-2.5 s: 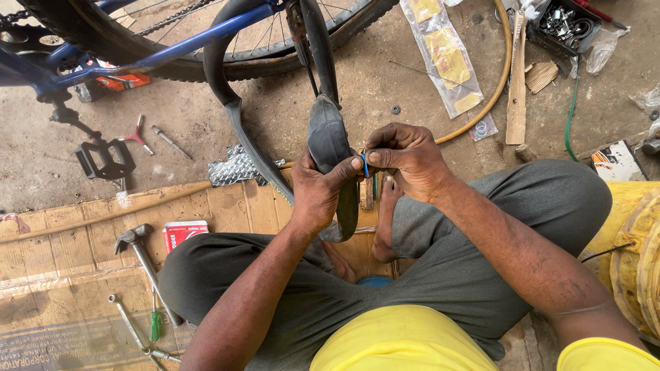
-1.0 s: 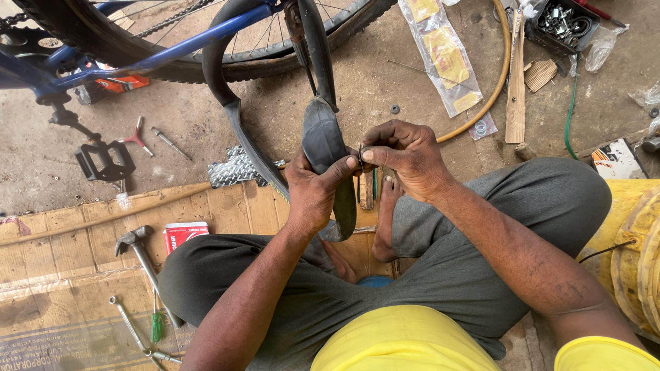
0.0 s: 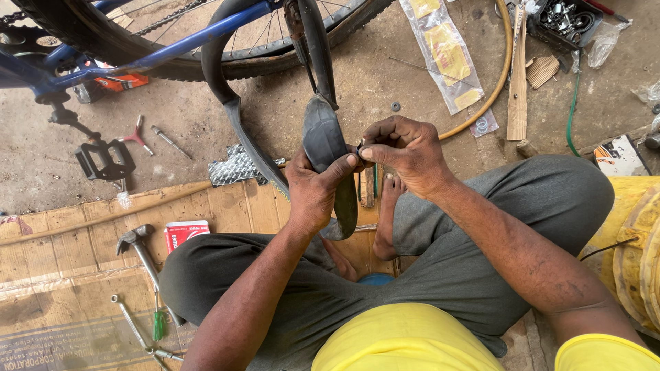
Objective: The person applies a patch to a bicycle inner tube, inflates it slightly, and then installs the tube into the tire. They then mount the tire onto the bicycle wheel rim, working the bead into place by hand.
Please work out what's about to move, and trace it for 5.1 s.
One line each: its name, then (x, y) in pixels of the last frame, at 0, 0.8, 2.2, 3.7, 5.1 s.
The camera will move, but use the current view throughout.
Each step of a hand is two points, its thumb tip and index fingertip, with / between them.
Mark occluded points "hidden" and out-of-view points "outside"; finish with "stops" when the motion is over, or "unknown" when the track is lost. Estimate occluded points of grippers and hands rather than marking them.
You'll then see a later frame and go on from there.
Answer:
black bicycle inner tube: (322, 125) (321, 123) (321, 124) (298, 122) (324, 123)
square rubber tube patch: (360, 153) (358, 156) (358, 156) (382, 138) (365, 146)
left hand: (351, 157)/(340, 145) (348, 156)/(339, 145) (349, 156)/(336, 144) (325, 148)/(313, 136) (353, 154)/(339, 141)
right hand: (367, 152)/(369, 141) (366, 156)/(365, 142) (364, 157)/(365, 143) (403, 135)/(400, 108) (384, 137)/(376, 110)

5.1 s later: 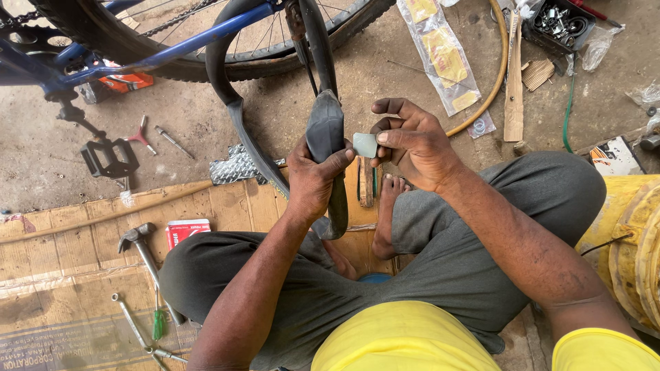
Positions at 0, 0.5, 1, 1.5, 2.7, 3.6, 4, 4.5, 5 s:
black bicycle inner tube: (325, 122) (312, 119) (316, 121) (322, 125) (351, 124) (350, 119) (346, 120) (346, 118) (342, 127)
square rubber tube patch: (365, 144) (347, 135) (351, 138) (373, 124) (358, 155) (353, 148) (351, 145) (353, 148) hidden
left hand: (353, 152)/(339, 139) (337, 143)/(324, 133) (340, 148)/(328, 139) (358, 159)/(339, 127) (376, 179)/(365, 153) (380, 179)/(364, 150) (375, 173)/(363, 142) (375, 178)/(363, 150) (347, 144)/(354, 155)
right hand: (384, 135)/(376, 109) (369, 141)/(374, 135) (362, 145)/(369, 132) (384, 127)/(393, 97) (377, 149)/(376, 99) (370, 126)/(385, 85) (348, 160)/(371, 108) (351, 138)/(359, 113) (347, 161)/(342, 162)

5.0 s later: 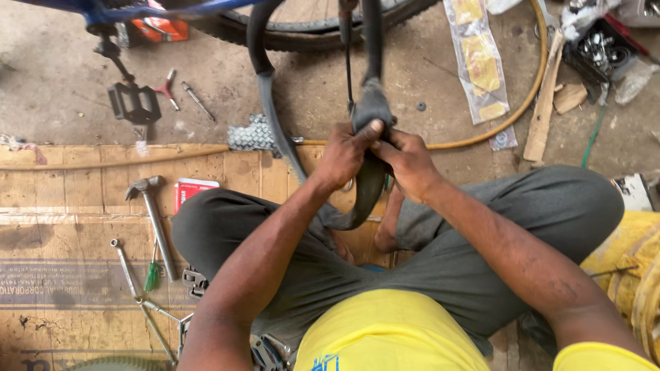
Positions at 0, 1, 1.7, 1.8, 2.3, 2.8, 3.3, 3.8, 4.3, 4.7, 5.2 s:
black bicycle inner tube: (371, 109) (350, 100) (325, 80) (325, 80) (325, 80) (325, 80) (325, 80) (338, 66) (370, 125) (350, 85) (345, 94)
square rubber tube patch: hidden hidden (329, 91) (329, 91) (329, 91) (329, 91) (329, 91) (343, 90) (354, 88) (362, 87) (356, 97)
steel claw hammer: (157, 222) (157, 222) (140, 214) (143, 213) (157, 219) (165, 222) (167, 71) (504, 79) (474, 158) (472, 138) (472, 138)
left hand: (378, 124)/(382, 137) (366, 120)/(355, 139) (148, 226)/(135, 230) (162, 224)/(144, 232) (174, 236)/(154, 239) (179, 234)/(167, 239) (173, 131)/(162, 132) (351, 61)/(327, 46) (403, 150)/(395, 149) (376, 86)/(365, 81) (368, 98)/(358, 90)
right hand: (374, 142)/(368, 143) (355, 146)/(355, 155) (386, 129)/(384, 125) (391, 127)/(390, 122) (420, 126)/(417, 121) (508, 127)/(510, 115) (445, 115)/(429, 71) (484, 92)/(490, 81) (467, 151)/(477, 157) (371, 134)/(371, 118) (368, 118)/(368, 105)

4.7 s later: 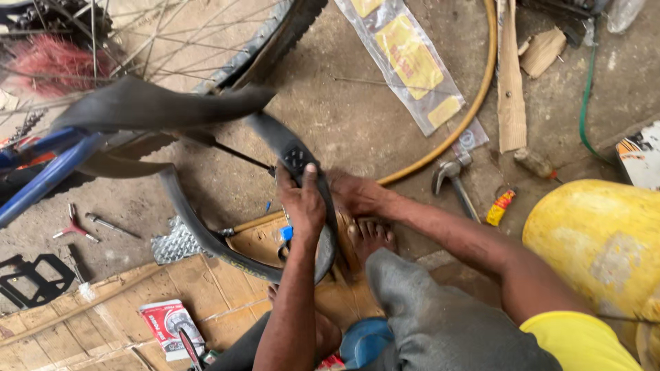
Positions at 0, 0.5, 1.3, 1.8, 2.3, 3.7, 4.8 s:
black bicycle inner tube: (286, 146) (287, 148) (295, 151) (331, 152) (335, 147) (340, 139) (341, 135)
square rubber tube patch: (296, 159) (297, 160) (304, 158) (345, 164) (350, 159) stops
steel claw hammer: (464, 200) (464, 200) (464, 200) (464, 200) (464, 200) (407, 190) (402, 186)
left hand: (309, 164)/(295, 152) (311, 165)/(296, 155) (308, 166)/(311, 164) (348, 174)/(339, 179) (346, 161)/(340, 152) (375, 180)/(337, 141) (375, 181)/(336, 138)
right hand: (343, 168)/(336, 150) (333, 151)/(328, 133) (348, 126)/(353, 115) (346, 159)/(354, 161) (355, 160)/(377, 151) (394, 185)/(396, 163) (386, 177)/(386, 152)

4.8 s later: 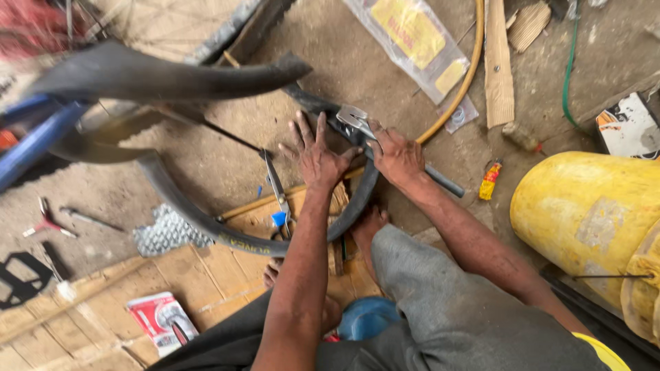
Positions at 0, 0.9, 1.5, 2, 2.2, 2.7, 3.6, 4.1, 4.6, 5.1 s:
left hand: (363, 151)/(321, 109) (353, 143)/(317, 105) (359, 147)/(318, 114) (360, 145)/(318, 111) (353, 138)/(318, 105) (363, 145)/(318, 107) (357, 143)/(317, 108) (361, 141)/(316, 106) (361, 147)/(315, 108) (357, 146)/(315, 108)
right hand: (374, 146)/(373, 121) (372, 155)/(368, 131) (376, 152)/(377, 129) (372, 150)/(373, 127) (380, 155)/(380, 132) (384, 147)/(386, 125) (379, 147)/(383, 129) (369, 141)/(373, 120) (376, 137)/(382, 128) (393, 143)/(399, 146)

